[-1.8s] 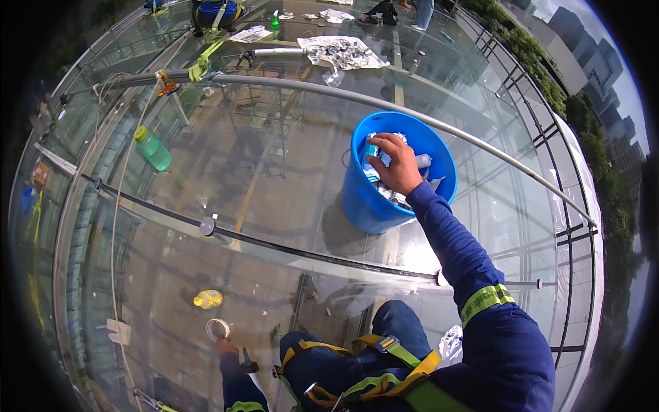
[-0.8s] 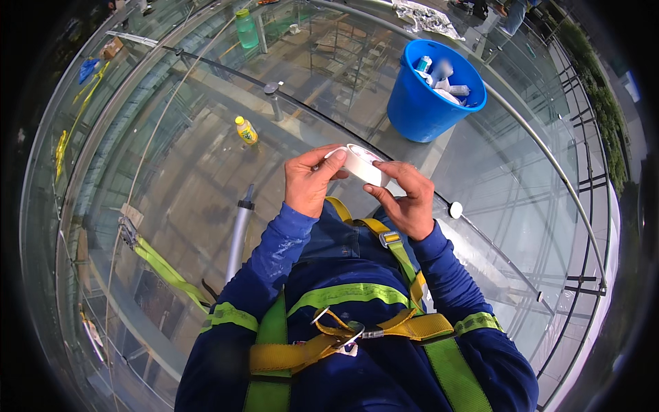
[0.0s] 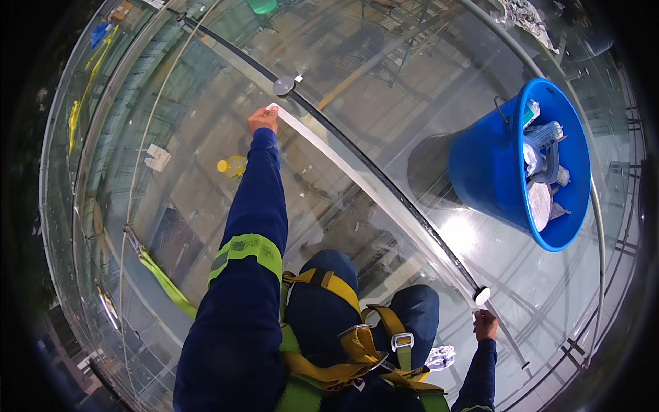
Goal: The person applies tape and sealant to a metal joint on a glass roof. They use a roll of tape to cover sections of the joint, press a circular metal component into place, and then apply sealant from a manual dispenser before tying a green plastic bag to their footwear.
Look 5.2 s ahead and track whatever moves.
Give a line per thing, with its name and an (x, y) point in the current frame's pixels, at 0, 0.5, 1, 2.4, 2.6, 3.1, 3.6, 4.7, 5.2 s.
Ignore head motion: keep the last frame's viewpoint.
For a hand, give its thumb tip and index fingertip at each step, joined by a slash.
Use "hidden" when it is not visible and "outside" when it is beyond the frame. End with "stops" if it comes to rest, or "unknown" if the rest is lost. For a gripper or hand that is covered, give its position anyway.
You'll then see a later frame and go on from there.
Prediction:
roll of white masking tape: (478, 320) (470, 310) (476, 315) (475, 314) (474, 313) (474, 310) (472, 308) stops
strip of white masking tape: (378, 194) (373, 183) (376, 188) (377, 189) (378, 188) (377, 187) (378, 191) (390, 206) (383, 206)
left hand: (276, 106)/(273, 108) (280, 97)/(274, 98) (278, 96)/(271, 100) (281, 98)/(275, 99) (282, 98)/(274, 100) (285, 102)/(280, 97) (283, 102)/(280, 96) (405, 234)/(405, 207) unknown
right hand: (477, 313)/(476, 313) (470, 298)/(467, 304) (475, 305)/(472, 312) (476, 303)/(474, 309) (476, 301)/(474, 306) (475, 300)/(472, 305) (473, 299)/(472, 305) (468, 297)/(466, 301) (469, 296)/(467, 298)

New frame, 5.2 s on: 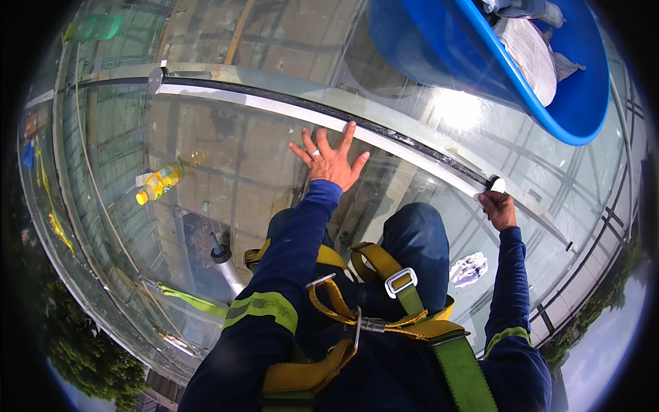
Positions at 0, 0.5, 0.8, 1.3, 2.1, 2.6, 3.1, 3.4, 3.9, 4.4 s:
roll of white masking tape: (487, 204) (486, 200) (488, 202) (488, 204) hidden hidden (463, 248) (465, 254) (484, 252) (484, 252)
strip of white masking tape: (335, 124) (332, 123) (326, 120) (343, 128) (363, 140) (346, 140) (357, 147) (367, 147) (369, 143) (357, 129)
right hand: (481, 196)/(480, 198) (481, 193)/(480, 196) (484, 195)/(483, 198) (481, 204)/(481, 198) (510, 241)/(510, 240) (508, 241)/(508, 235) (472, 224)/(482, 213) (487, 215)/(490, 206) (481, 197)/(479, 195) (472, 179)/(473, 182)

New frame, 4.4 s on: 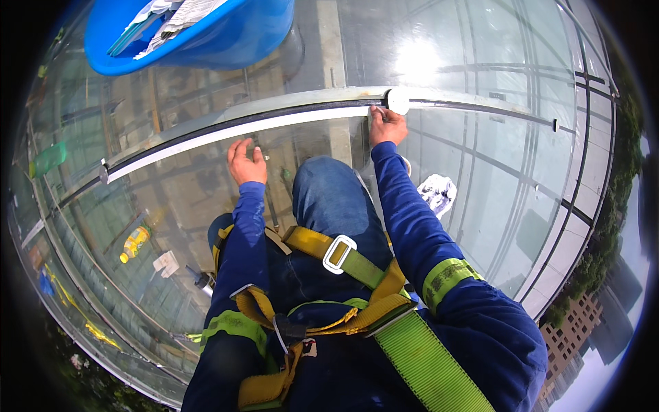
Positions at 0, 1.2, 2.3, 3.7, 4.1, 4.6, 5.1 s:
roll of white masking tape: (405, 168) (405, 168) (405, 168) (405, 168) (405, 168) (319, 169) (182, 179)
strip of white masking tape: (240, 130) (237, 133) (243, 132) (242, 130) (227, 124) stops
left hand: (255, 149)/(249, 141) (216, 151)/(197, 142) unknown
right hand: (374, 108)/(380, 110) (380, 109)/(386, 113) (377, 109)/(383, 114) (376, 121)/(384, 108) (358, 143)/(365, 126) (384, 156)/(390, 134) (209, 173)/(193, 138)

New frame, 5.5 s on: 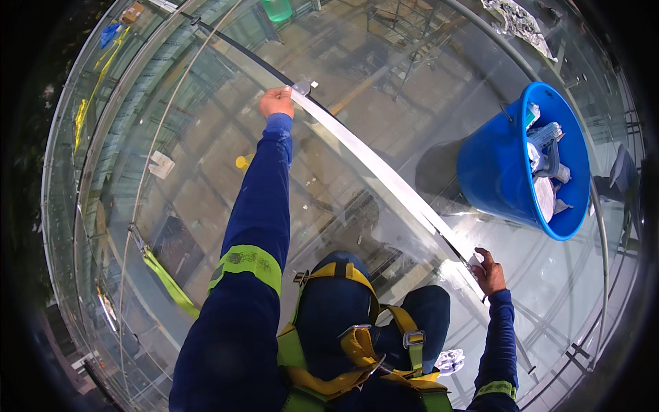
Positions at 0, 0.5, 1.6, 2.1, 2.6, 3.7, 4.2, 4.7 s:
strip of white masking tape: (386, 176) (389, 162) (385, 160) (388, 165) (390, 165) (396, 173) stops
left hand: (291, 86)/(289, 90) (309, 90)/(308, 83) (308, 93)/(308, 88) (301, 97)/(305, 95) (310, 96)/(307, 94) (320, 103)/(305, 95) (327, 109)/(312, 98) (357, 149)/(357, 134)
right hand: (472, 265)/(475, 248) (479, 259)/(480, 261) (476, 256)/(476, 259) (476, 257)/(476, 260) (478, 262)/(477, 267) (474, 257)/(476, 262) stops

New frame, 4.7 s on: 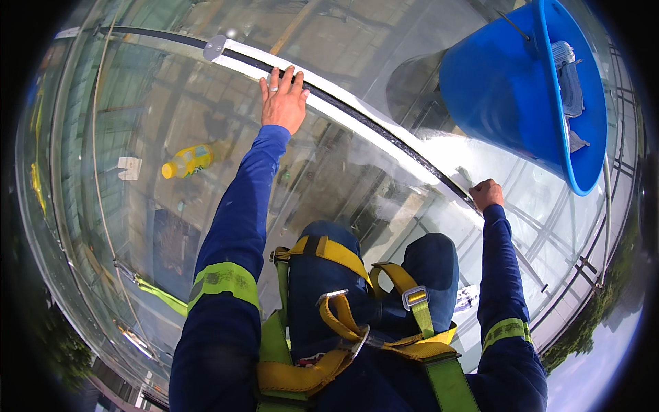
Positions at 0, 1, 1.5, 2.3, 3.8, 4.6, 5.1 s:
roll of white masking tape: hidden hidden hidden hidden (478, 193) (514, 237) (510, 260)
strip of white masking tape: (367, 109) (389, 126) (383, 123) (380, 123) (386, 127) (419, 148) (455, 172)
left hand: (305, 90)/(300, 73) (311, 96)/(285, 63) (310, 98)/(289, 64) (363, 136)/(358, 103) unknown
right hand: (471, 189)/(476, 191) (488, 209)/(487, 212) (470, 195)/(474, 194) (467, 189)/(471, 189) (464, 189)/(473, 186) (497, 234)/(501, 222) (493, 245)/(489, 245)

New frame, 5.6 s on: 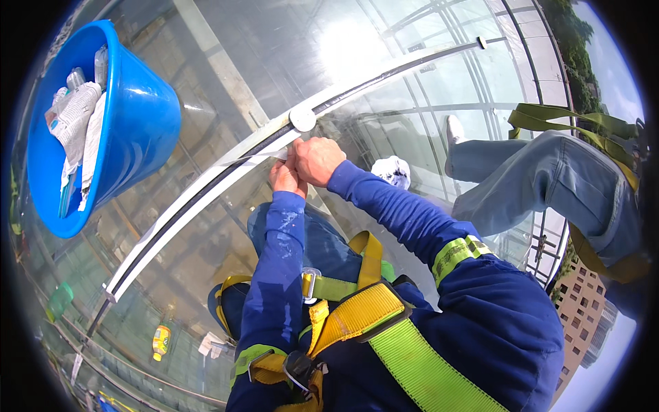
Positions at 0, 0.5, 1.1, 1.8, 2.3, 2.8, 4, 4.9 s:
roll of white masking tape: (295, 157) (340, 195) (340, 195) (340, 195) (340, 195) (340, 195) (340, 195) (352, 201)
strip of white masking tape: (187, 194) (182, 198) (183, 197) (185, 194) (187, 193) (188, 190) (192, 186) (177, 201)
left hand: (292, 148)/(293, 147) (282, 145)/(285, 144) (278, 157)/(277, 155) (251, 171)/(233, 160) (255, 169)/(232, 160) (281, 145)/(269, 132) (286, 120)/(276, 121) (171, 273)/(163, 275)
right hand: (299, 158)/(306, 154) (328, 168)/(330, 150) (283, 122)/(288, 115) (286, 117)/(290, 112) (286, 118)/(291, 112) (309, 127)/(318, 124) (316, 144)/(322, 143) (355, 207)/(357, 192)

